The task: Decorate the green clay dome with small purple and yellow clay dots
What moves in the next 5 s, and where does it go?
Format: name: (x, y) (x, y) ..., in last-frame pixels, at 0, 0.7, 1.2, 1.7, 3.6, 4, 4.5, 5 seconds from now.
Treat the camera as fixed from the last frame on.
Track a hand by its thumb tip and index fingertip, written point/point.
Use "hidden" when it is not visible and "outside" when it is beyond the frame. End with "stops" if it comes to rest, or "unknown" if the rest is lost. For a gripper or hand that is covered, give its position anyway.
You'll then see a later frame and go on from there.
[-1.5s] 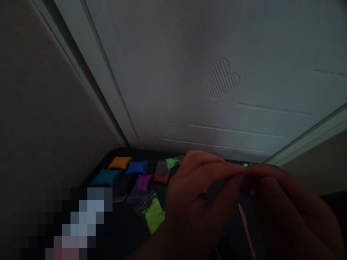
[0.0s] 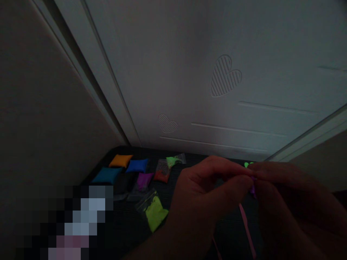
left hand: (249, 183)/(253, 176) (248, 180)/(251, 173) (252, 182)/(252, 178) (254, 183)/(258, 179) (244, 174)/(248, 173) (246, 173)/(248, 173) (250, 176)/(254, 182) (252, 182)/(255, 183)

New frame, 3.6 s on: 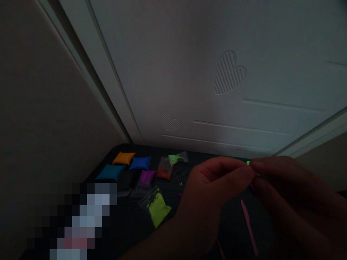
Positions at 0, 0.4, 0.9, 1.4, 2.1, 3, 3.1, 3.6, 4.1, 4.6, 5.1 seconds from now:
small purple clay piece: (255, 173) (256, 171) (258, 175) (260, 175) (264, 180) (266, 180) (266, 180) (270, 183) (214, 148) (171, 124) (166, 122)
left hand: (250, 171)/(253, 171) (251, 171)/(254, 170) (256, 174)/(260, 180) (257, 179)/(261, 180) (263, 180)/(268, 181) (267, 181)/(265, 179) (267, 181)/(266, 180) (272, 188)/(273, 183) (210, 147)/(210, 142) (166, 126)/(168, 126) (164, 125)/(165, 125)

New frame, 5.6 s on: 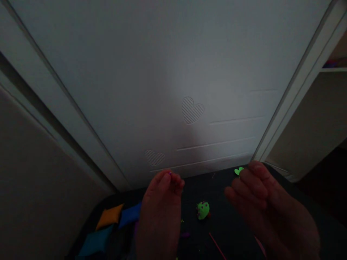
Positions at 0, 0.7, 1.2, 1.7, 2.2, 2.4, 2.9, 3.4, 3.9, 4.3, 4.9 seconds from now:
small purple clay piece: (170, 173) (184, 175) (184, 178) (197, 183) (200, 186) stops
left hand: (166, 175)/(167, 174) (186, 176)/(181, 175) (184, 180)/(180, 177) (198, 184)/(193, 182) (200, 188)/(195, 183) (204, 190)/(197, 183) (206, 189)/(198, 182) (206, 190)/(200, 185) (205, 191)/(198, 184) (204, 191)/(199, 186) (202, 188)/(199, 186)
right hand: (268, 189)/(263, 175) (264, 180)/(258, 158) (252, 178)/(250, 164) (251, 188)/(253, 168) (250, 187)/(250, 174) (251, 188)/(251, 177) (254, 185)/(267, 189) (264, 187)/(264, 187) (259, 184)/(260, 185) (267, 187)/(267, 184) (293, 188)/(269, 192)

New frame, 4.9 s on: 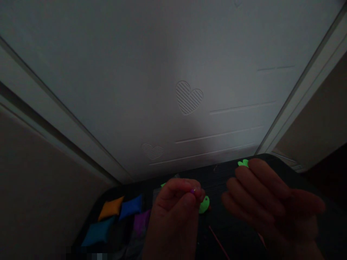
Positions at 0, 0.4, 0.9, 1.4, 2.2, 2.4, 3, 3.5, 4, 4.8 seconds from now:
small purple clay piece: (193, 192) (194, 192) (195, 193) (201, 195) (215, 227) (206, 220) (212, 212) (206, 207) (201, 205) (194, 199)
left hand: (193, 193)/(190, 190) (196, 195)/(191, 191) (197, 197)/(192, 193) (202, 199)/(198, 195) (220, 230)/(205, 221) (218, 226)/(201, 221) (213, 218)/(206, 214) (205, 213)/(201, 207) (201, 211)/(197, 209) (196, 202)/(189, 201)
right hand: (326, 209)/(279, 200) (317, 212)/(294, 205) (301, 201)/(296, 206) unknown

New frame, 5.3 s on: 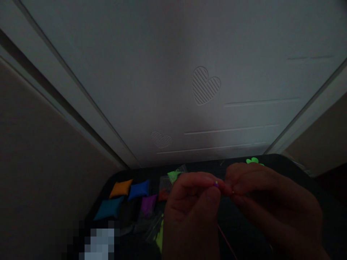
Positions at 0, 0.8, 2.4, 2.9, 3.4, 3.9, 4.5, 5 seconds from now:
small purple clay piece: (216, 185) (218, 186) (242, 203) (241, 201) (237, 194) (236, 187) (239, 189) (236, 189)
tiny yellow clay dot: (233, 192) (240, 198) (248, 205) (245, 201) (240, 195) (238, 187) (240, 187) (237, 187)
left hand: (218, 190)/(212, 187) (220, 192)/(214, 188) (236, 209)/(261, 205) (236, 208)/(248, 198) (242, 196)/(228, 182) (239, 191)/(229, 185) (240, 193)/(233, 188) (237, 191)/(231, 186)
right hand: (232, 200)/(234, 198) (238, 201)/(242, 208) (247, 207)/(244, 205) (246, 208)/(243, 203) unknown

